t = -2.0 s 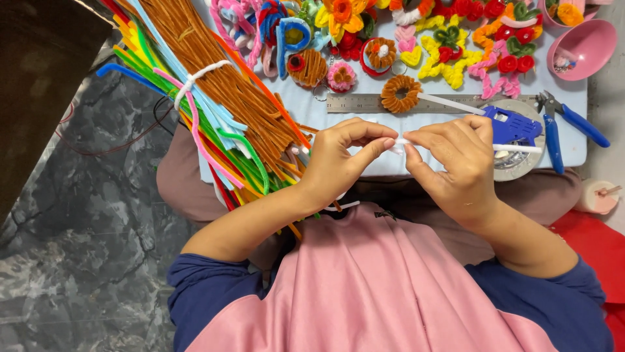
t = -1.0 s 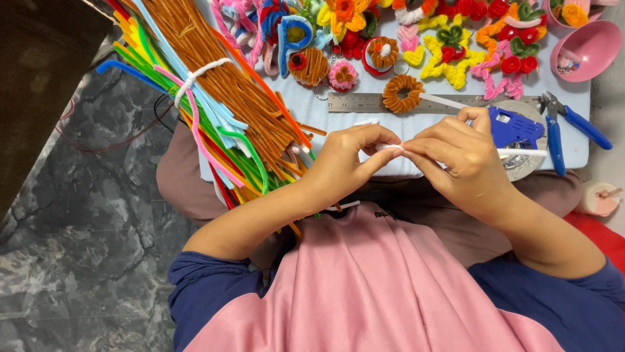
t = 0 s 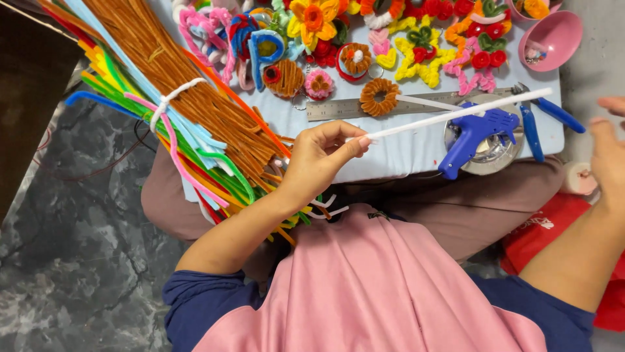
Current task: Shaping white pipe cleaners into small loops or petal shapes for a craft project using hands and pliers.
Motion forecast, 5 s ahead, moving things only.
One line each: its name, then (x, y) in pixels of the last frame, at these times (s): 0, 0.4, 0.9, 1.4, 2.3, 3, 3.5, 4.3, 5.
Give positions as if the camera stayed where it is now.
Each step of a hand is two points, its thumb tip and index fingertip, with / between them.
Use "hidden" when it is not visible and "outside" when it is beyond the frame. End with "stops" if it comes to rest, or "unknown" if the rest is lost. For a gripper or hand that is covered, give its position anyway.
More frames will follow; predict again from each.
blue-handled cutting pliers: (535, 110) (535, 110) (520, 184) (374, 165) (376, 166) (375, 164) (377, 158) (549, 123) (544, 120)
long white pipe cleaner: (457, 114) (475, 121) (437, 111) (437, 113) (440, 113) (389, 102) (382, 102) stops
short folded white pipe cleaner: hidden hidden hidden hidden hidden hidden (353, 130) (340, 122) (347, 122)
left hand: (367, 141)/(368, 143) (369, 143)/(373, 137) (359, 137)/(360, 135) (360, 141)/(361, 132) (366, 144)/(366, 133) (363, 142)/(363, 132) (354, 133)/(355, 122) (344, 129)/(341, 118) (349, 129)/(343, 117)
right hand: (579, 122)/(587, 106) (526, 150)/(566, 102) (504, 210)/(489, 170) (368, 195)/(359, 157) (370, 187)/(364, 167) (370, 175)/(366, 170) (375, 185)/(366, 156) (533, 145)/(570, 115) (564, 128)/(576, 98)

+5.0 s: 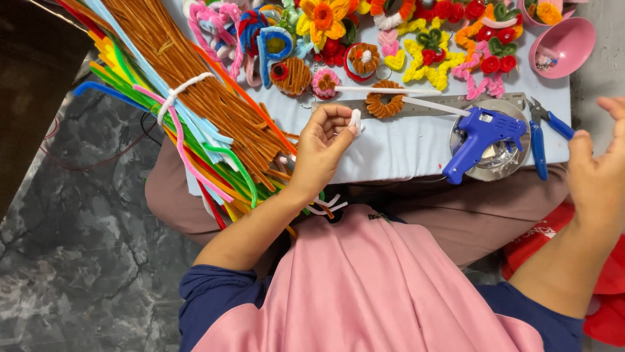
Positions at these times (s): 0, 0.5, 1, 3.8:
short folded white pipe cleaner: (354, 119) (360, 121) (369, 122) (369, 122)
left hand: (356, 127)/(350, 115) (361, 129)/(361, 119) (372, 201)/(371, 142) (241, 143)/(247, 126)
right hand: (576, 133)/(590, 103) (421, 94)/(418, 87) (428, 78)/(425, 75) outside

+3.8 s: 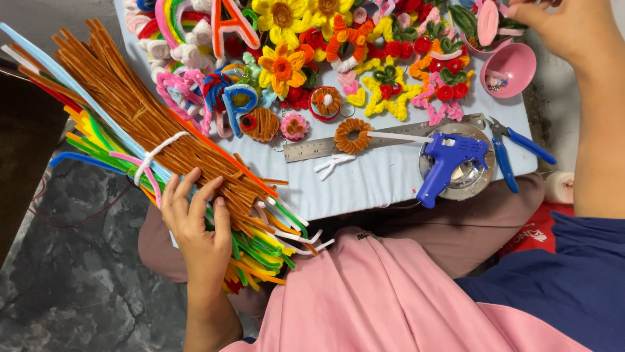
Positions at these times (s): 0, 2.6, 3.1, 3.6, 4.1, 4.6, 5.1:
short folded white pipe cleaner: (340, 159) (340, 159) (340, 159) (328, 166) (321, 162) (336, 159) (341, 161)
short pale pink pipe cleaner: hidden (517, 25) (362, 171) (361, 167) (359, 163) (357, 164) (351, 173)
left hand: (216, 198)/(220, 181) (218, 200)/(223, 183) (216, 201)/(221, 182) (221, 195)/(220, 177) (316, 164)/(321, 158) (329, 161)/(330, 157) (347, 180)/(347, 178)
right hand: (512, 23)/(512, 17) (528, 35)/(534, 33) (371, 175)/(375, 172) (339, 158)/(341, 157) (338, 163)/(338, 162) (367, 183)/(369, 178) (361, 171)/(372, 176)

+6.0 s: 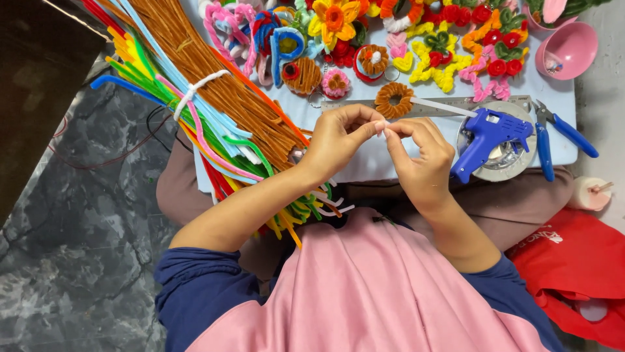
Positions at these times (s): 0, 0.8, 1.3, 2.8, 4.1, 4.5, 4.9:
short pale pink pipe cleaner: (382, 127) (392, 134) (391, 137) (379, 123) (381, 128) stops
left hand: (385, 124)/(387, 121) (388, 126)/(395, 123) (389, 126)/(391, 121) (379, 126)/(383, 116) (380, 131)/(382, 117) (378, 129)/(381, 106) (380, 130)/(383, 106)
right hand: (390, 127)/(389, 128) (395, 130)/(397, 127) (398, 126)/(397, 126) (384, 126)/(386, 127) (384, 129)/(395, 118) stops

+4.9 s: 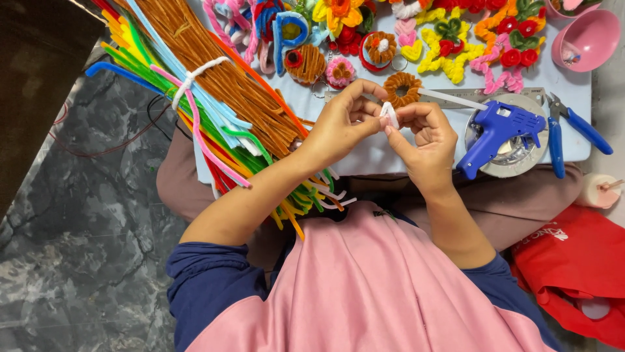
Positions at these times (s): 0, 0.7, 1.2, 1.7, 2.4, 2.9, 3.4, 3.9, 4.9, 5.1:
short pale pink pipe cleaner: (388, 120) (389, 118) (379, 107) (380, 110) (386, 116) (387, 118) (385, 119) (385, 116) (392, 115) (392, 115)
left hand: (385, 121)/(389, 96) (389, 114)/(391, 100) (384, 102)/(385, 87) (385, 105)/(385, 90) (383, 116)/(383, 92) (389, 118)/(386, 99) (386, 113)/(383, 98) (385, 110)/(380, 95) (386, 117)/(381, 100) (387, 117)/(382, 101)
right hand: (386, 123)/(399, 112) (389, 119)/(400, 113) (456, 337)/(429, 340) (430, 279)/(410, 276) (393, 122)/(404, 114) (392, 117)/(397, 110) (387, 116)/(389, 111) (388, 116)/(392, 110) (396, 109)/(404, 99) (392, 107)/(400, 102)

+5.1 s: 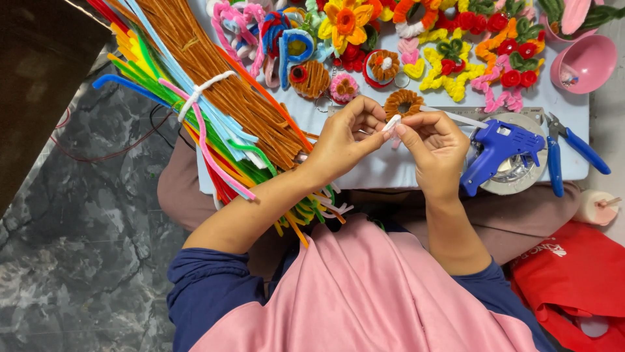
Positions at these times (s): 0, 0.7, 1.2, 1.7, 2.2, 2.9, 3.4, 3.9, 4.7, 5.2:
short folded white pipe cleaner: (393, 122) (393, 122) (393, 128) (391, 126) (393, 123) (390, 122) (391, 124) (389, 122) (365, 118) (362, 111)
left hand: (389, 133)/(385, 117) (392, 126)/(391, 116) (390, 130)/(391, 132) (388, 133)/(387, 132) (390, 134)/(387, 116) (389, 133)/(375, 117) (389, 135)/(375, 120) (385, 134)/(370, 120) (354, 129)/(357, 119) (389, 142)/(387, 142)
right hand: (394, 123)/(402, 119) (391, 131)/(401, 120) (393, 138)/(406, 121) (395, 134)/(407, 124) (395, 131)/(406, 125) (394, 131)/(398, 125) (396, 132)/(402, 124) (400, 128)/(403, 123) (419, 131)/(412, 128) (402, 132)/(399, 137)

